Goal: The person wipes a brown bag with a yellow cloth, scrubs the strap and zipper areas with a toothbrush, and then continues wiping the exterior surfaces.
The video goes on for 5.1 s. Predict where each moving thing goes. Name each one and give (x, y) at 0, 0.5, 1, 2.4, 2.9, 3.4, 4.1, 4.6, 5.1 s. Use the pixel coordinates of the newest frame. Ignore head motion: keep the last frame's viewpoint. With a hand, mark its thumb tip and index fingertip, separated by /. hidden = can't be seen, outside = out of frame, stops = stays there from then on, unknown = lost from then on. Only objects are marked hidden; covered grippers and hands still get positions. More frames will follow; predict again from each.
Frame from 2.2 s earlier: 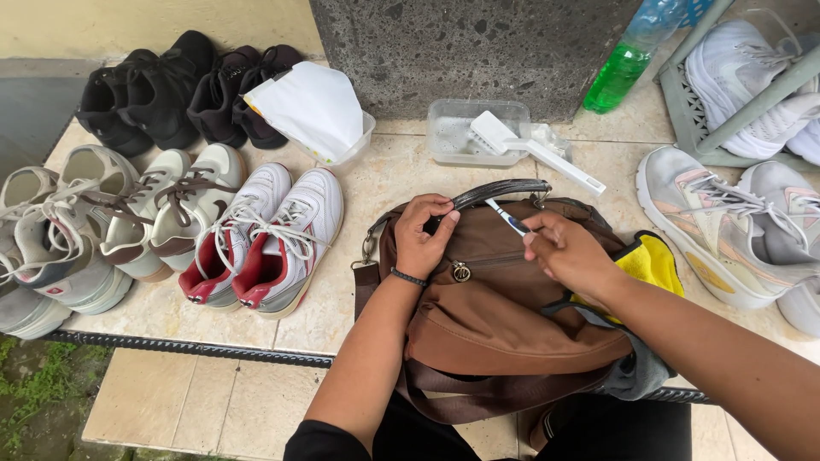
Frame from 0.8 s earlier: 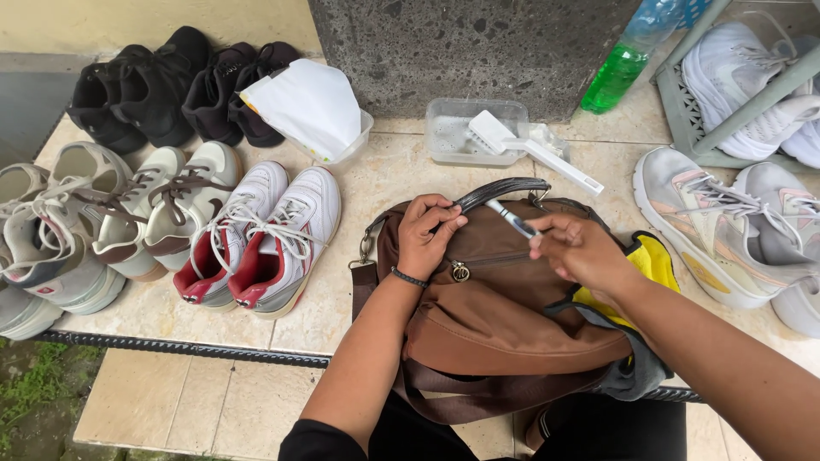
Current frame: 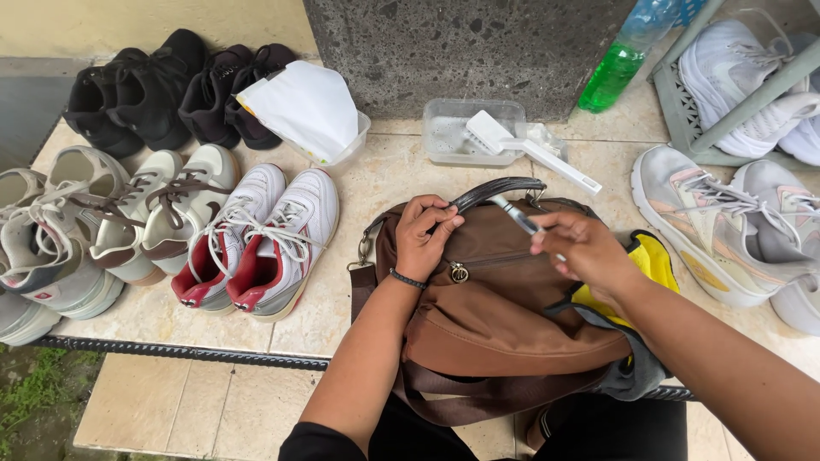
white and blue toothbrush: (527, 225) (507, 240) (511, 230) (565, 221) (569, 226) (555, 226) stops
right hand: (534, 242)/(527, 226) (528, 254)/(520, 237) (538, 246)/(525, 226) (581, 231)/(569, 220) (581, 240)/(573, 225) (568, 246)/(561, 227) (562, 246)/(556, 220) stops

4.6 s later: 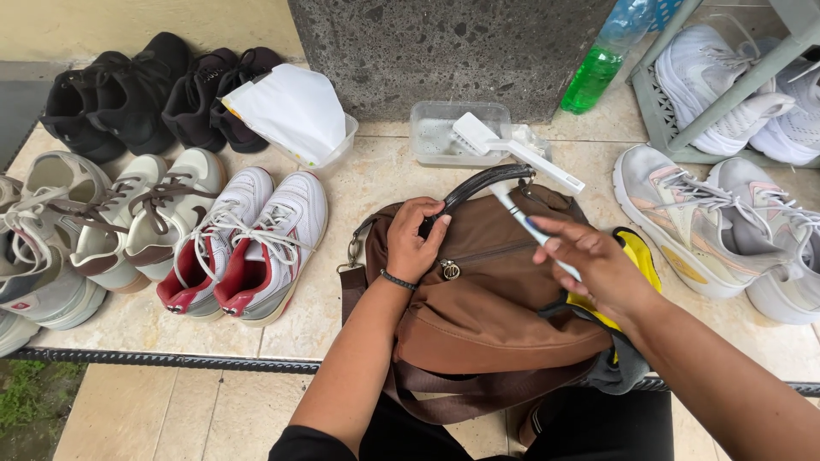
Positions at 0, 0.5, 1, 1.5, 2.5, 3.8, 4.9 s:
white and blue toothbrush: (533, 229) (534, 225) (545, 224) (546, 222) (543, 221) (507, 239) (482, 227)
left hand: (446, 216)/(442, 209) (445, 213)/(442, 207) (445, 214)/(446, 207) (444, 214)/(444, 207) (442, 216)/(423, 206) (452, 223)/(426, 202) (397, 218)/(393, 200)
right hand: (553, 242)/(543, 219) (550, 245)/(544, 220) (552, 243)/(546, 221) (554, 243)/(545, 220) (546, 240)/(539, 213) (527, 263)/(512, 237) (500, 241)/(487, 225)

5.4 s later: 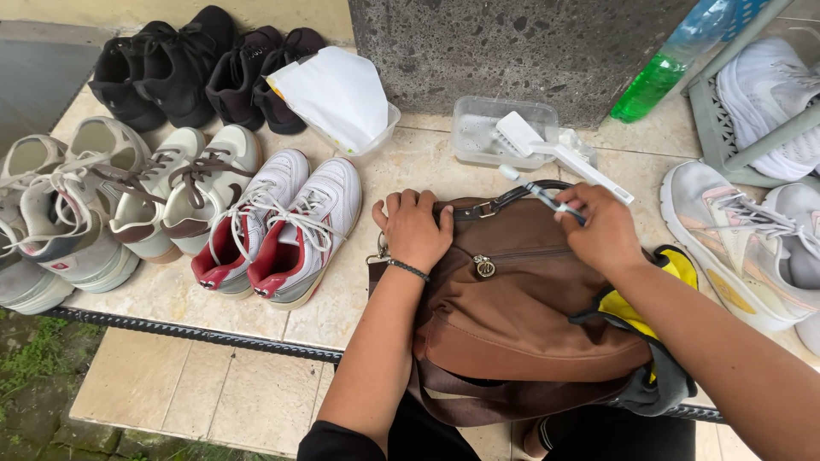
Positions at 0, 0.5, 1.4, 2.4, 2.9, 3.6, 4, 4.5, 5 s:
white and blue toothbrush: (545, 197) (499, 224) (505, 228) (498, 234) (513, 234) (499, 238) (498, 239) (512, 244) (504, 238)
left hand: (444, 211)/(432, 203) (434, 192)/(434, 200) stops
right hand: (561, 219)/(556, 201) (525, 244)/(521, 227) (528, 246)/(522, 228) (524, 252)/(517, 234) (533, 253)/(530, 236) (522, 257)/(517, 241) (524, 257)/(517, 239) (532, 267)/(529, 249) (526, 264)/(521, 248)

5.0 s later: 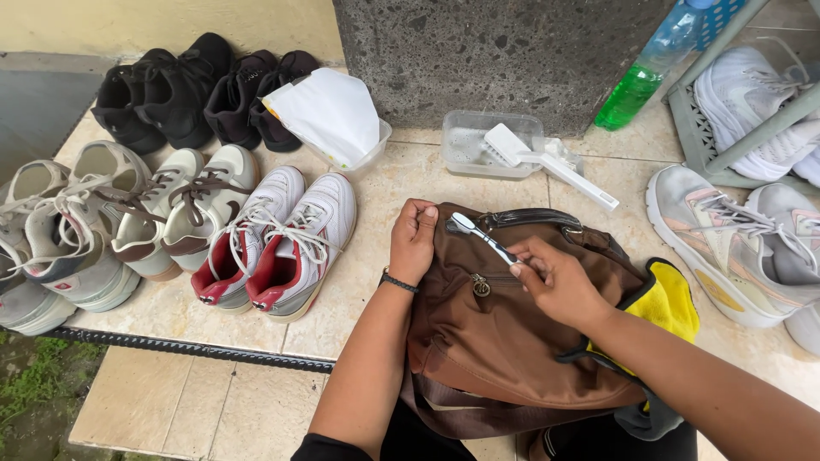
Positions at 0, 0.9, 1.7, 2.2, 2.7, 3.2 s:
white and blue toothbrush: (495, 245) (521, 248) (572, 223) (560, 234) (613, 228) (614, 233)
left hand: (428, 207)/(436, 212) (430, 207)/(437, 213) (430, 206)/(436, 212) (430, 207)/(437, 212) (467, 200)/(464, 185) (548, 223)/(542, 189)
right hand: (517, 270)/(511, 254) (541, 270)/(537, 255) (589, 256)/(585, 236) (585, 262)/(585, 242) (628, 258)/(632, 244) (631, 263)/(631, 249)

